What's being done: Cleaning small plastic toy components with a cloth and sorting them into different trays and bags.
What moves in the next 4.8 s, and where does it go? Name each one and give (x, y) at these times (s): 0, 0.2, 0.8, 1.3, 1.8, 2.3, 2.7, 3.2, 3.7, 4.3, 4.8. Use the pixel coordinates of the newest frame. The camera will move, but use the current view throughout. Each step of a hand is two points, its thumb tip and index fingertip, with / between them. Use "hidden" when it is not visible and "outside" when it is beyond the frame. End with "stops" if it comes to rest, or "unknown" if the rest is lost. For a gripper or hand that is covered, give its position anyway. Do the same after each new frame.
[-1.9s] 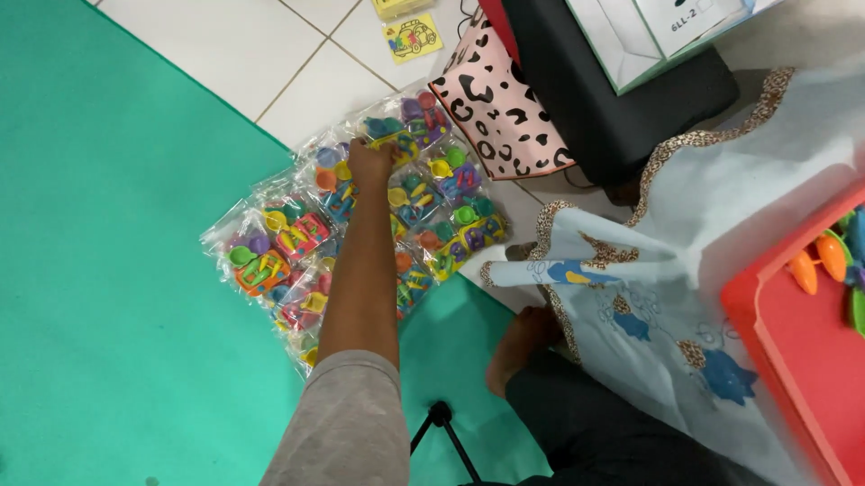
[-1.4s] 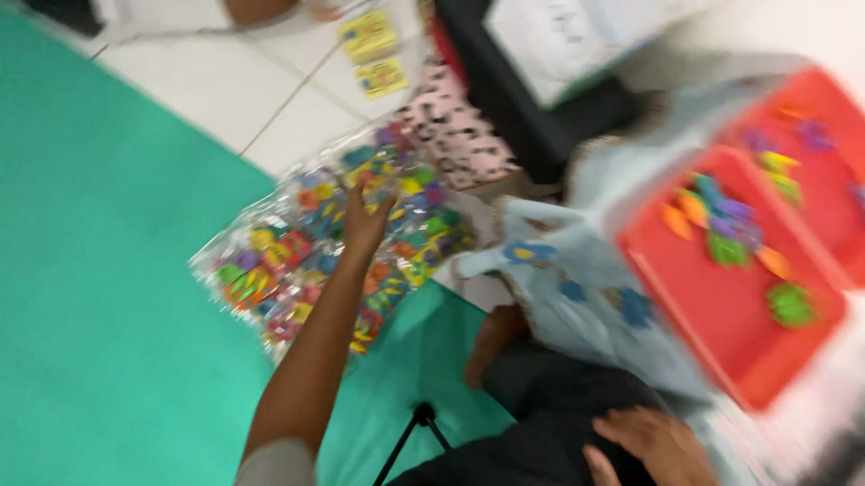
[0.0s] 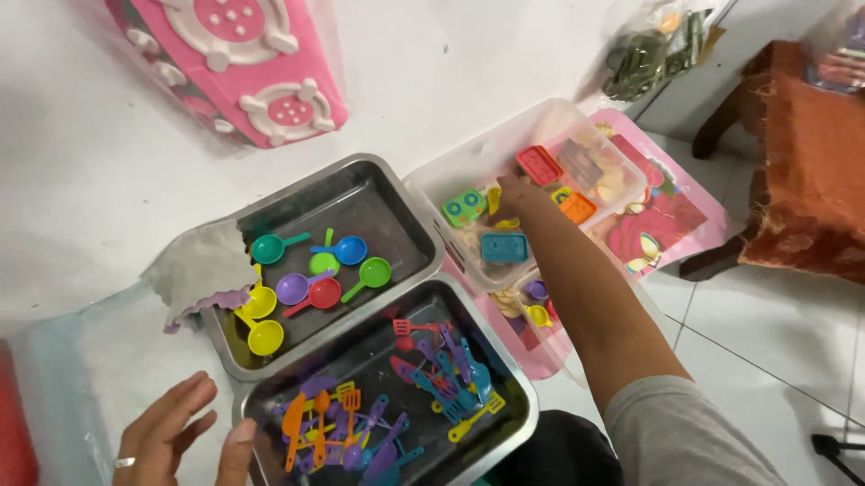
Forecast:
yellow toy stove: (499, 204) (491, 191) (195, 479) outside outside outside outside outside outside outside outside
gray cloth with purple edge: (203, 273) (203, 273) (203, 273) (159, 355) outside outside outside outside outside outside outside
left hand: (247, 439)/(209, 400) (262, 426)/(220, 385) outside/(157, 415) outside outside/(59, 434) outside/(60, 418) outside/(173, 423) outside/(140, 451) outside/(119, 455) outside/(47, 457) outside
right hand: (492, 229)/(501, 184) (504, 206)/(500, 180) (256, 444)/(219, 417) (210, 336)/(193, 306) outside outside outside outside outside outside outside

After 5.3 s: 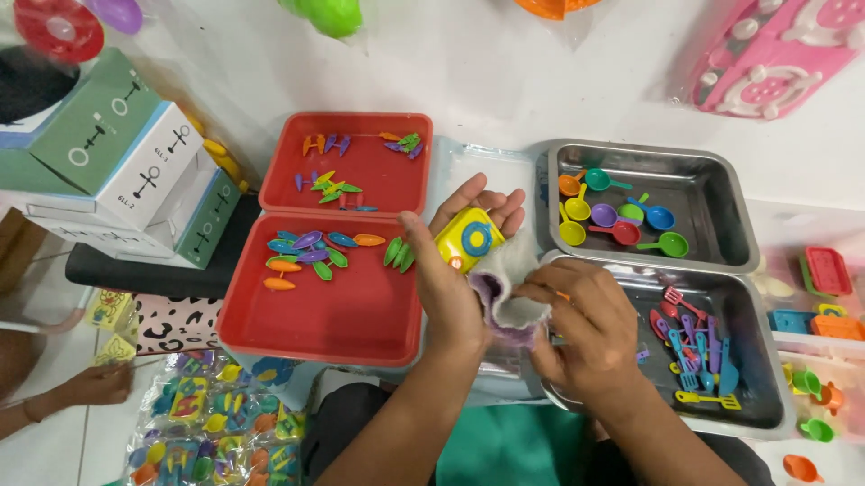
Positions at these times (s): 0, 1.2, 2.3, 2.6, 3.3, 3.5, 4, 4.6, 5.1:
yellow toy stove: (469, 243) (491, 228) hidden hidden (525, 316) (523, 319) (514, 277) (502, 225) (528, 226)
gray cloth with purple edge: (511, 290) (511, 272) (501, 264) (520, 255) (543, 258) (539, 263) (524, 267) (519, 287) (565, 253)
left hand: (397, 219)/(485, 178) (430, 209)/(500, 179) (452, 209)/(496, 206) (465, 207)/(538, 189) (489, 215)/(558, 204) (488, 215)/(563, 207) (462, 206)/(534, 207) (469, 241)/(488, 177) (552, 243)/(515, 175)
right hand: (524, 313)/(521, 291) (511, 333)/(503, 303) (508, 337)/(490, 267) (510, 330)/(509, 263) (509, 345)/(529, 278) (499, 348)/(518, 259) (514, 323)/(514, 271) (531, 337)/(524, 287) (573, 305)/(526, 296)

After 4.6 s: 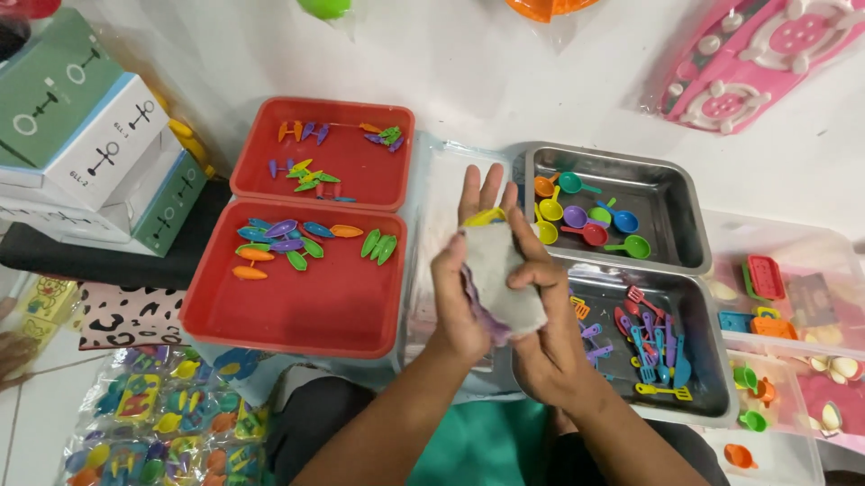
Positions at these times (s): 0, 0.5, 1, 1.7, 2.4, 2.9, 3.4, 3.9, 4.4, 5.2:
yellow toy stove: (485, 220) (508, 223) (551, 244) (584, 277) (599, 285) (523, 227) (550, 246) (573, 276) (566, 272) (557, 268)
gray cloth with purple edge: (500, 279) (540, 252) (570, 258) (592, 247) (597, 238) (541, 282) (570, 277) (586, 242) (547, 259) (611, 243)
left hand: (454, 233)/(473, 173) (533, 238)/(499, 172) (576, 258)/(546, 179) (602, 286)/(575, 209) (611, 299)/(576, 208) (524, 248)/(523, 181) (546, 264)/(531, 175) (570, 281)/(551, 197) (486, 234)/(505, 177) (544, 250)/(568, 259)
right hand: (511, 327)/(504, 281) (546, 302)/(501, 293) (600, 268)/(548, 245) (628, 254)/(570, 210) (604, 273)/(566, 240) (545, 313)/(526, 287) (555, 297)/(551, 232) (582, 282)/(562, 229) (544, 286)/(542, 218) (596, 249)/(595, 239)

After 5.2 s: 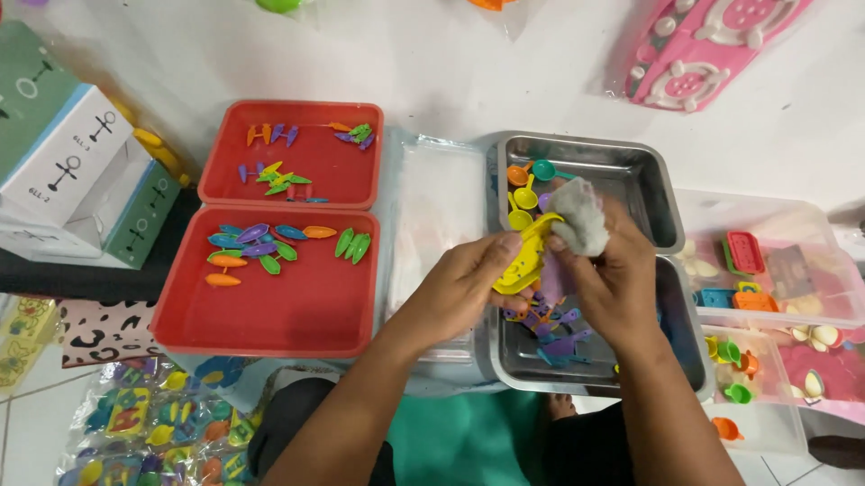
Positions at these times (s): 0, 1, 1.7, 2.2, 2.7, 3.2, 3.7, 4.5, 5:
yellow toy stove: (524, 255) (496, 217) (453, 209) (439, 202) (506, 226) (497, 221) (509, 224) (504, 237) (504, 238)
gray cloth with purple edge: (574, 227) (492, 256) (522, 251) (553, 230) (515, 263) (513, 272) (530, 257) (527, 248) (552, 245)
left hand: (508, 238)/(537, 246) (466, 211)/(502, 175) (428, 186)/(443, 158) (396, 186)/(425, 146) (473, 217)/(503, 178) (468, 210)/(499, 172) (483, 218)/(512, 179) (486, 217)/(518, 216) (488, 219)/(526, 234)
right hand: (559, 234)/(559, 224) (497, 270)/(486, 247) (627, 198)/(542, 197) (542, 228)/(550, 208) (509, 262)/(498, 233) (505, 268)/(498, 242) (518, 249)/(513, 226) (525, 246)/(515, 223) (537, 241)/(532, 221)

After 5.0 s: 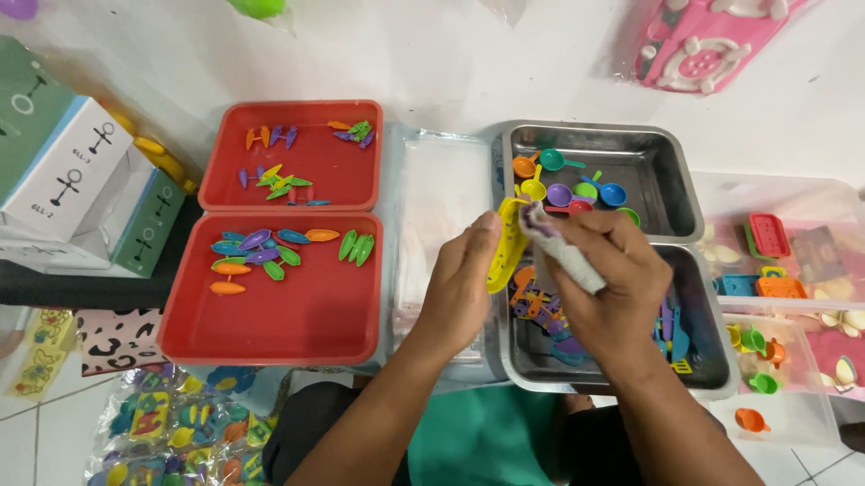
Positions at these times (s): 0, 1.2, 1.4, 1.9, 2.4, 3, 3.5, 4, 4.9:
yellow toy stove: (507, 243) (512, 253) (514, 265) (508, 228) (491, 223) (487, 223) (499, 212) (492, 214) (500, 222)
gray cloth with purple edge: (560, 248) (529, 253) (544, 259) (514, 273) (520, 270) (519, 279) (515, 289) (503, 290) (517, 289)
left hand: (488, 224)/(531, 237) (489, 224)/(536, 241) (497, 229)/(537, 248) (478, 214)/(522, 243) (453, 207)/(504, 214) (446, 207)/(497, 185) (472, 230)/(506, 168) (468, 227)/(505, 169) (477, 218)/(511, 222)
right hand: (543, 243)/(536, 224) (530, 249)/(514, 227) (537, 249)/(519, 229) (509, 270)/(494, 248) (511, 274)/(495, 251) (506, 279)/(495, 252) (497, 274)/(485, 262) (500, 278)/(481, 255) (508, 273)/(494, 254)

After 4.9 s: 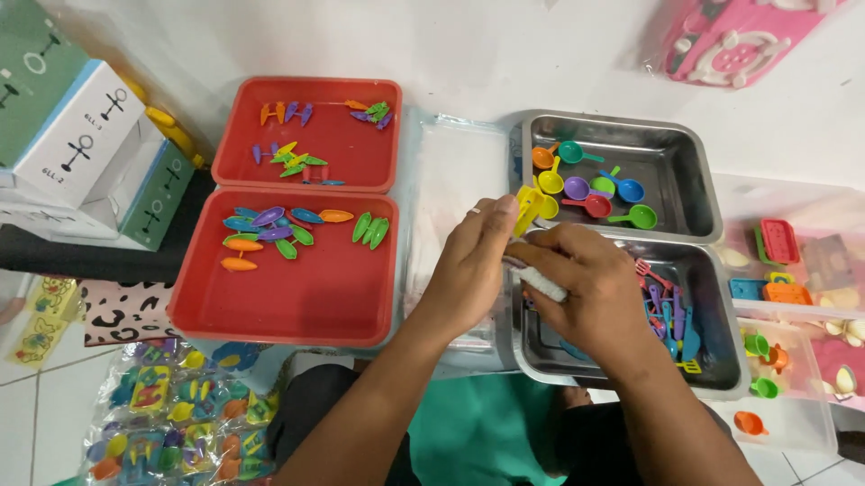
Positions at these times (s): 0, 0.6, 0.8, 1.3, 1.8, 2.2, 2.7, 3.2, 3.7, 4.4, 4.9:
yellow toy stove: (526, 212) (508, 215) (534, 210) (529, 212) (540, 217) (536, 215) (539, 223) (531, 230) (517, 220) (505, 221) (533, 230)
gray cloth with purple edge: (538, 281) (529, 283) (534, 313) (543, 266) (555, 266) (543, 290) (560, 262) (559, 259) (576, 257) (549, 259) (549, 274)
left hand: (505, 206)/(535, 213) (473, 198)/(527, 170) (502, 209)/(546, 154) (491, 207)/(540, 167) (501, 220)/(552, 208) (505, 217)/(551, 195) (517, 217)/(550, 187) (517, 212)/(539, 195) (489, 194)/(538, 187) (497, 203)/(525, 155) (514, 212)/(558, 186)
right hand: (529, 264)/(516, 244) (517, 275)/(507, 263) (511, 291)/(502, 271) (535, 268)/(524, 247) (543, 262)/(533, 237) (537, 268)/(526, 242) (549, 241)/(545, 225) (554, 241)/(550, 225) (559, 250)/(557, 241) (533, 256)/(529, 235) (538, 254)/(534, 235)

